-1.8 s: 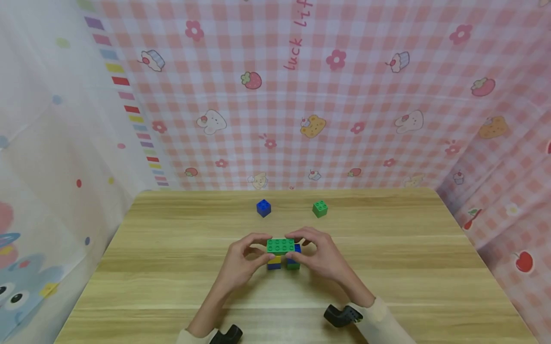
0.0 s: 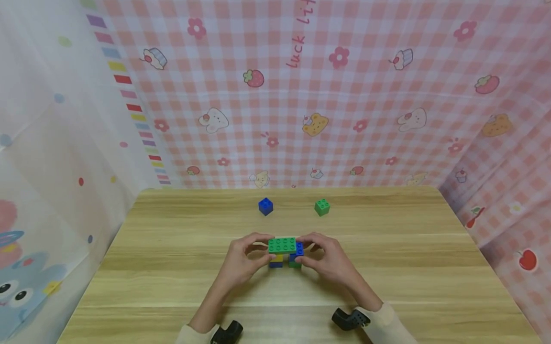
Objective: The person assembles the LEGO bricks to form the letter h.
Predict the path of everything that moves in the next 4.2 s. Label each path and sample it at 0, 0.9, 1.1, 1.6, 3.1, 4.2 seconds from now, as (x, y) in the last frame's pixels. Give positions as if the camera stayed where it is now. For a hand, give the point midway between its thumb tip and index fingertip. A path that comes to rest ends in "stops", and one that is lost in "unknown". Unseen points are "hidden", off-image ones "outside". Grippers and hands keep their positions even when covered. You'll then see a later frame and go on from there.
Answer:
right hand: (293, 247) (286, 242) (286, 241) (286, 241) (287, 243) (287, 235)

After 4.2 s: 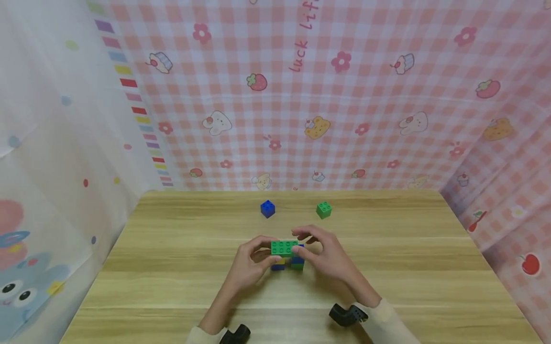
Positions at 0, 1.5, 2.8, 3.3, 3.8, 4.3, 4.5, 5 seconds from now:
small green 2x2 brick: (324, 209) (324, 209) (324, 208) (325, 211) (327, 216) (322, 220) (319, 223) (316, 225)
right hand: (289, 237) (321, 204) (320, 205) (320, 209) (322, 212) (318, 217) (317, 220) (312, 223)

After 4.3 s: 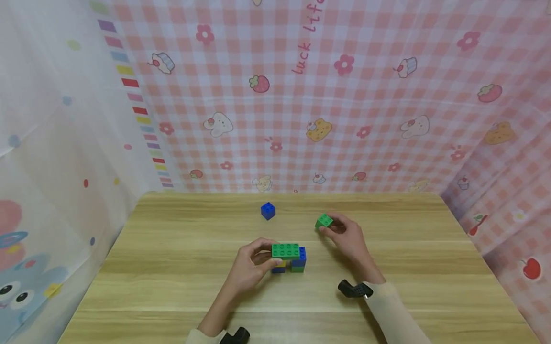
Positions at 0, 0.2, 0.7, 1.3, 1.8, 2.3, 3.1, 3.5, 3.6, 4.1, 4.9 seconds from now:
small green 2x2 brick: (324, 223) (321, 225) (318, 227) (313, 229) (306, 230) (299, 232) (285, 238) (281, 241) stops
right hand: (319, 220) (317, 222) (313, 225) (309, 225) (303, 227) (296, 229) (281, 235) (279, 237) (278, 238) stops

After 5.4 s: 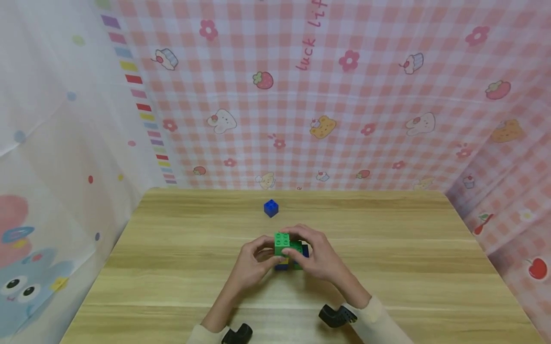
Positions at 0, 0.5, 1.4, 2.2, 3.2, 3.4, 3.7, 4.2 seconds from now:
long green 2x4 brick: (291, 248) (291, 248) (291, 251) (301, 250) stops
small green 2x2 brick: (282, 242) (282, 242) (282, 243) (293, 241) stops
yellow-on-blue brick stack: (282, 264) (282, 264) (282, 265) (292, 262) stops
blue-on-green brick stack: (301, 261) (301, 261) (302, 260) (313, 258) stops
left hand: (282, 246) (282, 246) (283, 244) (269, 228) (265, 207) (266, 203) (270, 204) (271, 205)
right hand: (279, 238) (280, 238) (287, 245) (296, 244) stops

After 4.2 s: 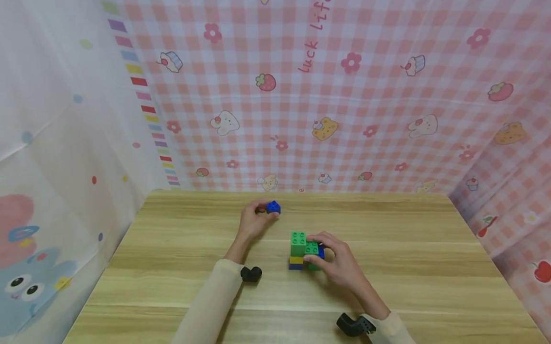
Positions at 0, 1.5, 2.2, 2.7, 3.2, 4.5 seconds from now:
small blue 2x2 brick: (273, 207) (278, 221) (282, 224) (281, 223) (280, 223) (293, 226)
left hand: (274, 207) (277, 218) (281, 221) (280, 221) (280, 219) (293, 222)

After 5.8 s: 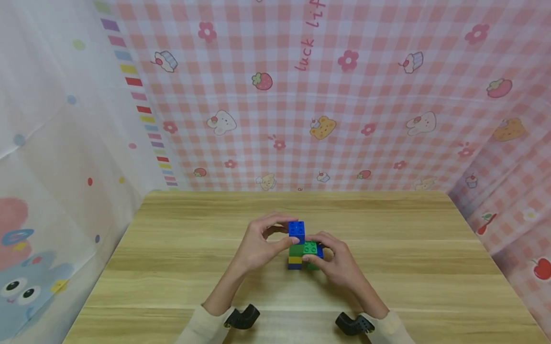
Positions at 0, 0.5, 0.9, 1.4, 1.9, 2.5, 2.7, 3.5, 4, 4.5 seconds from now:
long green 2x4 brick: (304, 250) (304, 250) (304, 250) (304, 250) (304, 250) (305, 251) (305, 251) (303, 247) (303, 242) (303, 238)
small green 2x2 brick: (296, 248) (296, 248) (296, 248) (296, 248) (296, 248) (298, 250) (298, 250) (297, 243) (296, 237) (297, 231)
small blue 2x2 brick: (296, 231) (297, 232) (298, 232) (297, 233) (297, 234) (298, 234) (298, 234) (297, 226) (297, 219) (297, 212)
left hand: (296, 228) (297, 229) (298, 230) (297, 231) (297, 237) (292, 245) (292, 246) (291, 243) (291, 238) (290, 233)
right hand: (300, 244) (300, 244) (299, 244) (300, 245) (299, 245) (305, 244) (309, 246) (311, 244) (310, 240) (311, 236)

